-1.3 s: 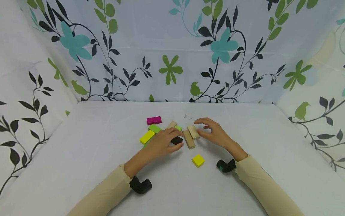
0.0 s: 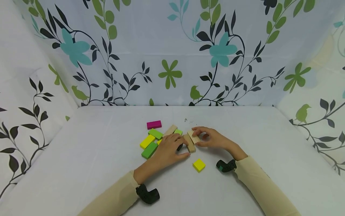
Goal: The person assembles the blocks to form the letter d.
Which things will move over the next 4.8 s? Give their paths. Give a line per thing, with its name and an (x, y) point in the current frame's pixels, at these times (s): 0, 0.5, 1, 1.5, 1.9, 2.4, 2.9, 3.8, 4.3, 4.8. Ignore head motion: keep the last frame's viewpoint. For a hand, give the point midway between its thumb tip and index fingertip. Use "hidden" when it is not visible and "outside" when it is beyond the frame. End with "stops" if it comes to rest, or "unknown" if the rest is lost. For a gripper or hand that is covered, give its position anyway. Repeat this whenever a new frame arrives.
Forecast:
short pale wooden block: (194, 137) (194, 137) (194, 137) (195, 132) (194, 131) (190, 128) (188, 129) stops
left hand: (185, 150) (185, 149) (185, 149) (186, 150) (186, 150) (186, 151) (186, 150) (185, 150) (181, 146) (177, 144)
right hand: (191, 140) (193, 140) (193, 140) (194, 135) (193, 133) (188, 131) (187, 132) (185, 137) stops

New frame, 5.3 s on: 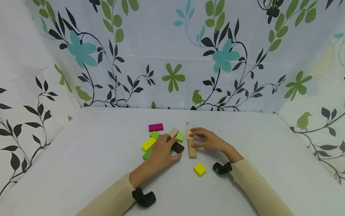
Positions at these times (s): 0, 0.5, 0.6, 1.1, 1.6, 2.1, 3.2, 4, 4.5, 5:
dark brown block: (177, 148) (178, 149) (178, 149) (179, 151) (180, 152) (182, 152) (188, 163) (192, 168) (194, 167) (194, 166)
left hand: (177, 147) (178, 149) (178, 149) (179, 151) (180, 152) (181, 153) (186, 165) (189, 170) stops

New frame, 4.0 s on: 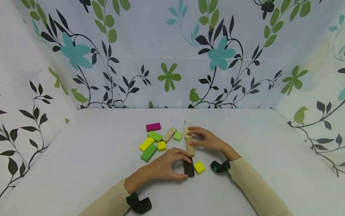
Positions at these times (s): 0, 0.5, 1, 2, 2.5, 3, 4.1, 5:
left hand: (187, 169) (189, 169) (189, 168) (184, 160) (176, 148) (167, 141) (164, 139) (163, 136)

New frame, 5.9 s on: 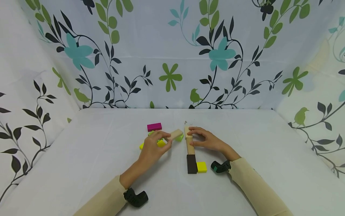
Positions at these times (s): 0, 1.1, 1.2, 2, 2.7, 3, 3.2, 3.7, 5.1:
long pale wooden block: (174, 135) (183, 151) (184, 151) (187, 170) (188, 185) (187, 189) (187, 190) (187, 190) (193, 187)
left hand: (169, 139) (176, 155) (176, 157) (178, 173) (179, 190) (178, 197) (179, 198) (178, 195) (188, 192)

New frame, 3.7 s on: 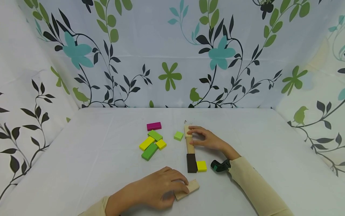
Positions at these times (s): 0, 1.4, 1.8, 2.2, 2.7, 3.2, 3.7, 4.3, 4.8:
long pale wooden block: (187, 190) (193, 186) stops
left hand: (178, 194) (188, 192) (190, 191) (191, 191) (185, 177) (171, 163) (156, 151) (150, 149) (149, 148)

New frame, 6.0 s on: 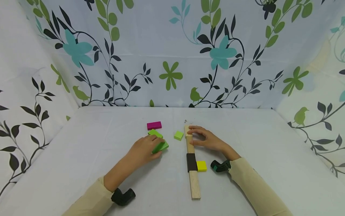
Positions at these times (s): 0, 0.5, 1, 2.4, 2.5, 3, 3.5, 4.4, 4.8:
darker green rectangular block: (161, 147) (171, 147) (175, 150) (179, 152) stops
left hand: (160, 147) (170, 148) (175, 150) (179, 152) (179, 152) (174, 148) (166, 142) (157, 138) (155, 137)

